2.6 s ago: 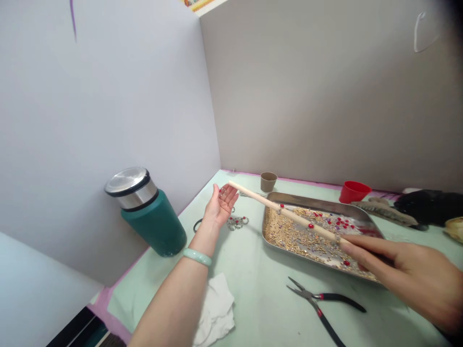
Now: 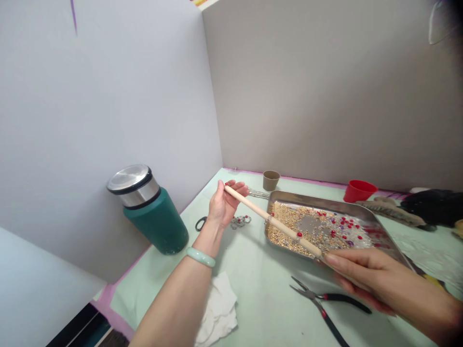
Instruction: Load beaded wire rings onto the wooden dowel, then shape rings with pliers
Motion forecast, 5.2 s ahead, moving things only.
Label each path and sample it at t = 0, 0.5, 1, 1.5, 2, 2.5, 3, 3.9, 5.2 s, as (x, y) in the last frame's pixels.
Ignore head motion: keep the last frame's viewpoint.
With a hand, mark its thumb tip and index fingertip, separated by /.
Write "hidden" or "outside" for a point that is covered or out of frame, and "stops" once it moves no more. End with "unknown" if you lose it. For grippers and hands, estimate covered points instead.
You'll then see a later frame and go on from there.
wooden dowel with beaded rings: (282, 227) (278, 222) (278, 218) (277, 213) (279, 214) stops
beaded silver wire ring: hidden hidden hidden hidden hidden (341, 234) (349, 232) (356, 244) (330, 242)
left hand: (220, 180)/(234, 182) (229, 180)/(242, 184) (238, 184)/(248, 187) (254, 189)/(266, 195) (260, 192)/(271, 197) (293, 217)/(288, 211) (282, 206)/(278, 205) (288, 210)/(284, 209) (290, 208)/(302, 222)
right hand: (322, 252)/(350, 291) (320, 252)/(347, 289) (328, 254)/(325, 255) (325, 251)/(319, 247) (325, 247)/(320, 245) (351, 236)/(334, 225) (362, 238)/(349, 229) (358, 248)/(363, 266) (337, 242)/(327, 249)

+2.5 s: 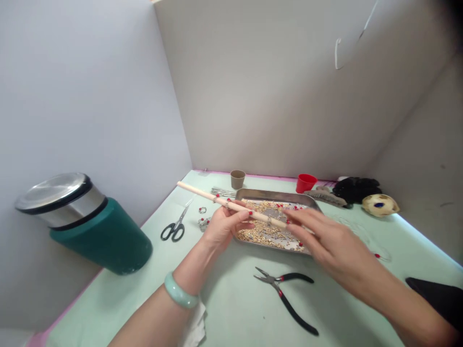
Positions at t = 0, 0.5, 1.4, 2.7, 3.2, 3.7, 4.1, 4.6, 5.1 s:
wooden dowel with beaded rings: (239, 208) (240, 205) (242, 208) (241, 208) (248, 217) (248, 219) (243, 218) (215, 205) (236, 215)
beaded silver wire ring: hidden hidden hidden hidden (302, 276) (292, 285) (283, 286) (254, 261) (236, 288)
beaded silver wire ring: (288, 223) (294, 220) (298, 230) (280, 231) (274, 247) (264, 247) (257, 246) (226, 220) (233, 244)
left hand: (251, 213)/(248, 208) (242, 204)/(240, 204) (246, 207)/(244, 206) (248, 205)/(259, 216) (247, 205)/(262, 219) (247, 206)/(255, 219) (242, 203)/(249, 215) (215, 192)/(220, 202) (237, 197)/(246, 217)
right hand: (294, 224)/(283, 215) (303, 224)/(295, 217) (299, 233)/(304, 247) (284, 230)/(279, 237) (271, 233)/(264, 246) (263, 236)/(255, 251) (259, 237)/(246, 248) (254, 241)/(241, 268) (263, 234)/(259, 231)

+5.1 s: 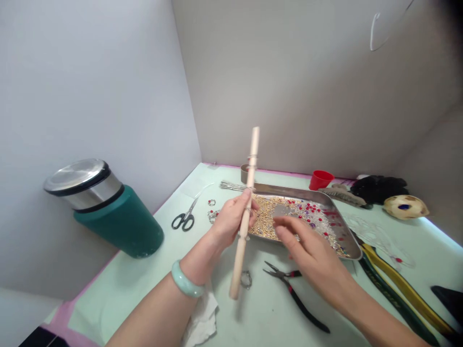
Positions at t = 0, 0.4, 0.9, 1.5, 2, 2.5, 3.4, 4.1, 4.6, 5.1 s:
wooden dowel with beaded rings: (247, 207) (299, 223) (325, 205) (316, 207) (322, 205) (327, 204) (338, 200) (339, 201) (351, 199) (351, 197)
beaded silver wire ring: (244, 236) (271, 257) (283, 232) (278, 233) (271, 236) (271, 233) (265, 230) (263, 229) (265, 227) (271, 217)
left hand: (249, 189)/(258, 210) (285, 220)/(289, 247) (283, 242)/(286, 241) (283, 247)/(289, 242) (289, 246)/(283, 248) (283, 241)/(284, 234) (277, 236)/(264, 238) (274, 237)/(270, 240) (277, 232)/(267, 240) (278, 226)/(272, 215)
right hand: (277, 228)/(271, 225) (315, 195)/(305, 206) (326, 193)/(318, 204) (325, 192)/(320, 202) (322, 194)/(315, 207) (326, 194)/(321, 205) (348, 190)/(347, 194) (348, 190)/(348, 196) (355, 189)/(354, 196) (360, 189)/(361, 192)

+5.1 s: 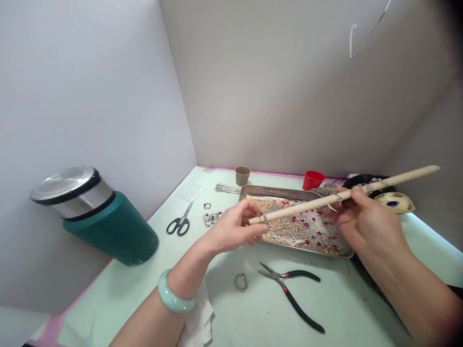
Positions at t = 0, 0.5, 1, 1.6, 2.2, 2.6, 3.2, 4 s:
wooden dowel with beaded rings: (339, 197) (348, 195) (348, 194) (354, 190) (361, 190) (361, 193) (345, 207) (366, 199)
beaded silver wire ring: (263, 219) (261, 217) (258, 217) (262, 224) (264, 236) (270, 237) (271, 239) (272, 235)
left hand: (270, 228)/(265, 216) (269, 226)/(266, 221) (264, 225)/(266, 220) (259, 213)/(263, 231) (280, 245)/(265, 247) (281, 248)/(270, 252) (279, 250)/(288, 248) (280, 242)/(278, 234)
right hand: (348, 189)/(349, 192) (356, 187)/(353, 189) (350, 184)/(347, 192) (355, 179)/(349, 187) (351, 183)/(346, 192) (354, 186)/(358, 195) unknown

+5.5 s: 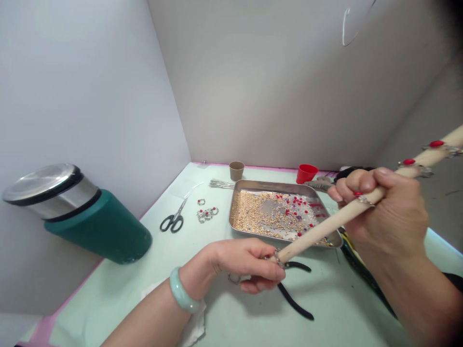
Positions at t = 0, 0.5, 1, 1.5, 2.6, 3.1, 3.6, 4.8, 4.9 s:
wooden dowel with beaded rings: (376, 196) (364, 191) (362, 193) (376, 194) (387, 187) (400, 211) (382, 211) (329, 197) (326, 199)
beaded silver wire ring: (279, 258) (274, 237) (269, 247) (258, 249) (252, 243) stops
left hand: (285, 276)/(262, 280) (271, 250)/(262, 251) (272, 263)/(257, 265) (256, 262)/(259, 260) (252, 208)/(258, 196) (248, 202)/(251, 188) (250, 206)/(248, 191) (264, 224)/(252, 227) (262, 223)/(250, 226)
right hand: (370, 175)/(372, 193) (352, 181)/(358, 186) (353, 181)/(358, 193) (375, 177)/(368, 192) (401, 176)/(406, 185) unknown

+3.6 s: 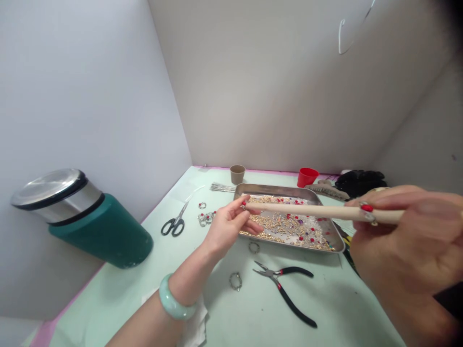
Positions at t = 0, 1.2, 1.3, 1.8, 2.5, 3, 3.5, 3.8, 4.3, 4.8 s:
wooden dowel with beaded rings: (383, 216) (329, 201) (326, 204) (312, 212) (280, 211) (272, 213) (268, 213) stops
left hand: (251, 210)/(249, 195) (265, 228)/(253, 231) (263, 227)/(251, 230) (268, 232)/(251, 236) (261, 227)/(257, 223) (258, 226)/(256, 232) (258, 224)/(252, 226) stops

